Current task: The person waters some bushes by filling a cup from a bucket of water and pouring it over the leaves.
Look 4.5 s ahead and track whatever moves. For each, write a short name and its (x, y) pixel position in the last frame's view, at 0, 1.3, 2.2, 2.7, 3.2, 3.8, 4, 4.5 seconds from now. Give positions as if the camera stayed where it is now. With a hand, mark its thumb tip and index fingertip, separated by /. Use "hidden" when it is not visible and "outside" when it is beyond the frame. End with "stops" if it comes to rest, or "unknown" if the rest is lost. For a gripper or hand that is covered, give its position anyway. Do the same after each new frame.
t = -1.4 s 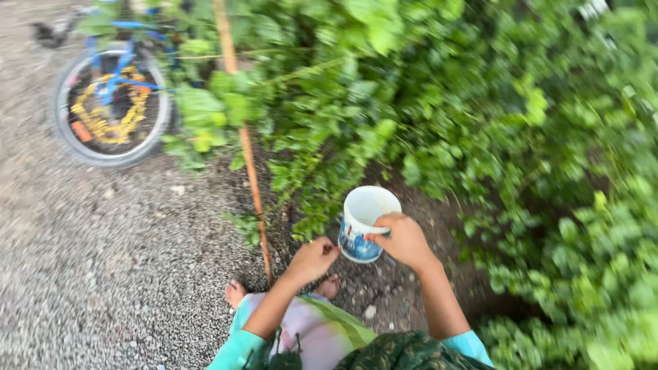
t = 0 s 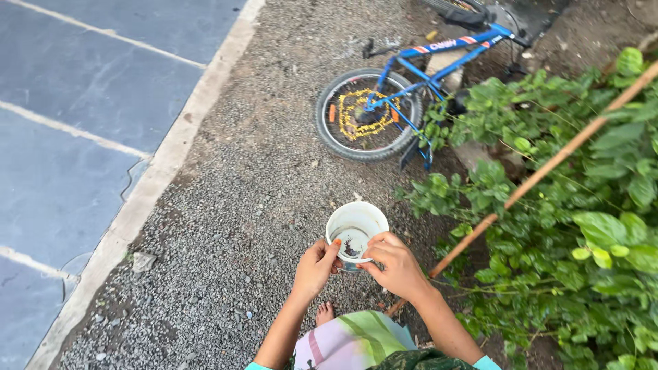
small white plastic cup with blue label: (356, 233) (378, 100) (340, 53) (288, 17) outside outside outside outside
left hand: (338, 242)/(336, 256) (357, 114)/(355, 128) (313, 69)/(317, 81) (265, 36)/(271, 47) (257, 12)/(262, 23) outside outside outside
right hand: (362, 266)/(366, 258) (385, 119)/(388, 111) (339, 60)/(344, 54) (284, 16)/(288, 12) outside outside outside outside

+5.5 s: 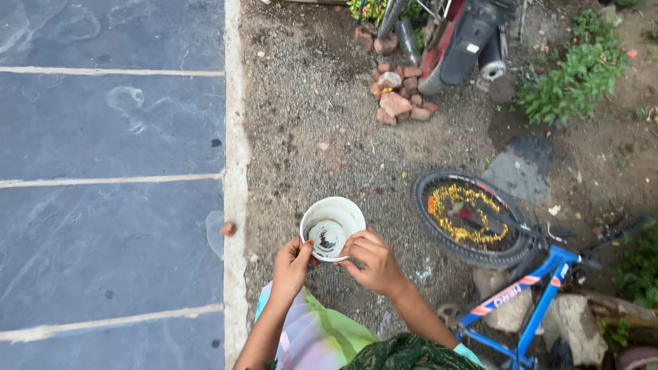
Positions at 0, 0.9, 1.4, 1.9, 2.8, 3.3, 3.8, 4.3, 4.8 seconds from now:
small white plastic cup with blue label: (332, 228) (286, 45) outside outside outside outside outside outside outside
left hand: (310, 240)/(312, 253) (269, 63)/(271, 76) outside outside outside outside outside outside outside
right hand: (340, 263)/(345, 255) (287, 57)/(291, 50) outside outside outside outside outside outside outside

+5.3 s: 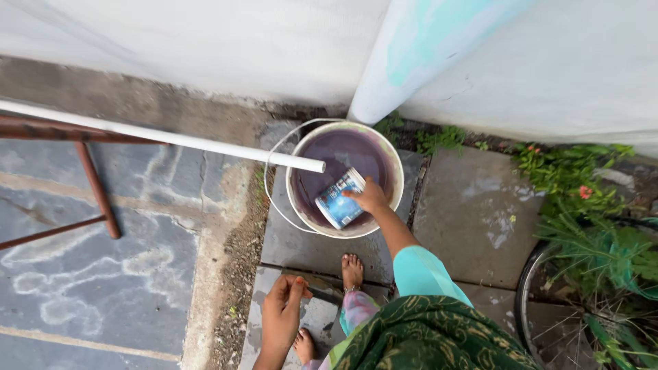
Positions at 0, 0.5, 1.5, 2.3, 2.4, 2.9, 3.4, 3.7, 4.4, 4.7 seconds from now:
small white plastic cup with blue label: (342, 199) (344, 196) (360, 179) (368, 244) (372, 264) (388, 362) outside outside outside outside
left hand: (299, 280)/(304, 287) (301, 280)/(306, 288) (302, 297)/(308, 303) (342, 283)/(341, 290) (351, 289)/(346, 301) outside outside outside outside outside
right hand: (345, 192)/(365, 182) (343, 195)/(362, 181) (361, 197)/(359, 195) (392, 282)/(383, 280) (403, 314)/(392, 312) outside outside outside outside outside

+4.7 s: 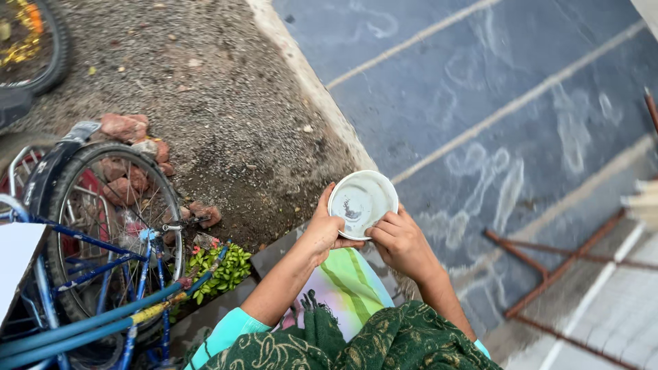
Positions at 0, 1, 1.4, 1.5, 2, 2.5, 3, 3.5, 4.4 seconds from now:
small white plastic cup with blue label: (363, 205) (407, 38) outside outside outside outside outside outside outside
left hand: (343, 229)/(332, 185) (392, 67)/(373, 44) outside outside outside outside outside outside outside
right hand: (373, 237)/(372, 234) (423, 53)/(420, 45) outside outside outside outside outside outside outside

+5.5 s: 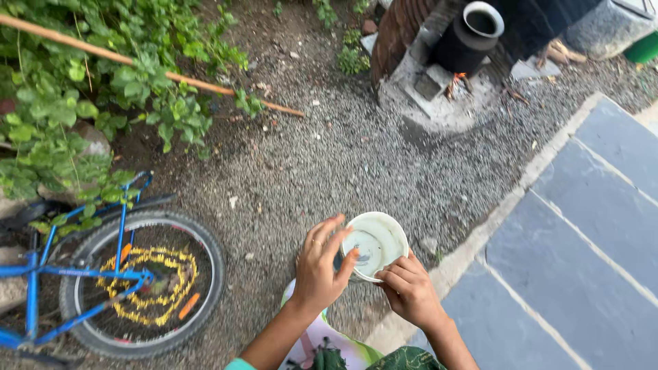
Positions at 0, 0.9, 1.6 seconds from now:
small white plastic cup with blue label: (373, 247) (346, 50) outside
left hand: (354, 254)/(347, 231) (358, 64)/(343, 72) outside
right hand: (380, 283)/(378, 275) (364, 83)/(357, 73) outside

